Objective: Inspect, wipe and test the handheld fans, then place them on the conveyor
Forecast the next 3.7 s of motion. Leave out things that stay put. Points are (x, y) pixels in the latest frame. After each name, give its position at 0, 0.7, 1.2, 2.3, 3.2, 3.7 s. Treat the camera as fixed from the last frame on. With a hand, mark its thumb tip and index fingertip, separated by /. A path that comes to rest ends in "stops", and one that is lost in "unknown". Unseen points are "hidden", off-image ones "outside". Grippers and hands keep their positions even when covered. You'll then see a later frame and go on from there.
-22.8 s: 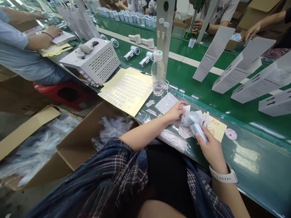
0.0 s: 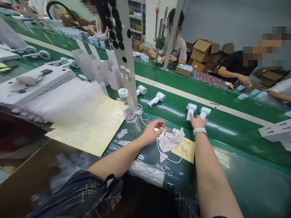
white wiping cloth: (171, 140) (171, 140) (171, 136) (172, 150) (165, 144) hidden
light blue handheld fan: (191, 112) (166, 134) hidden (162, 132) (166, 142) (168, 149)
light blue handheld fan: (204, 114) (177, 125) (184, 126) (171, 139) (167, 149) (164, 154)
left hand: (167, 130)/(166, 124) (165, 130)/(170, 129) unknown
right hand: (191, 114)/(196, 114) (158, 148)/(165, 144) (179, 132)/(184, 128) (180, 143)/(178, 141) (173, 146)/(177, 136) unknown

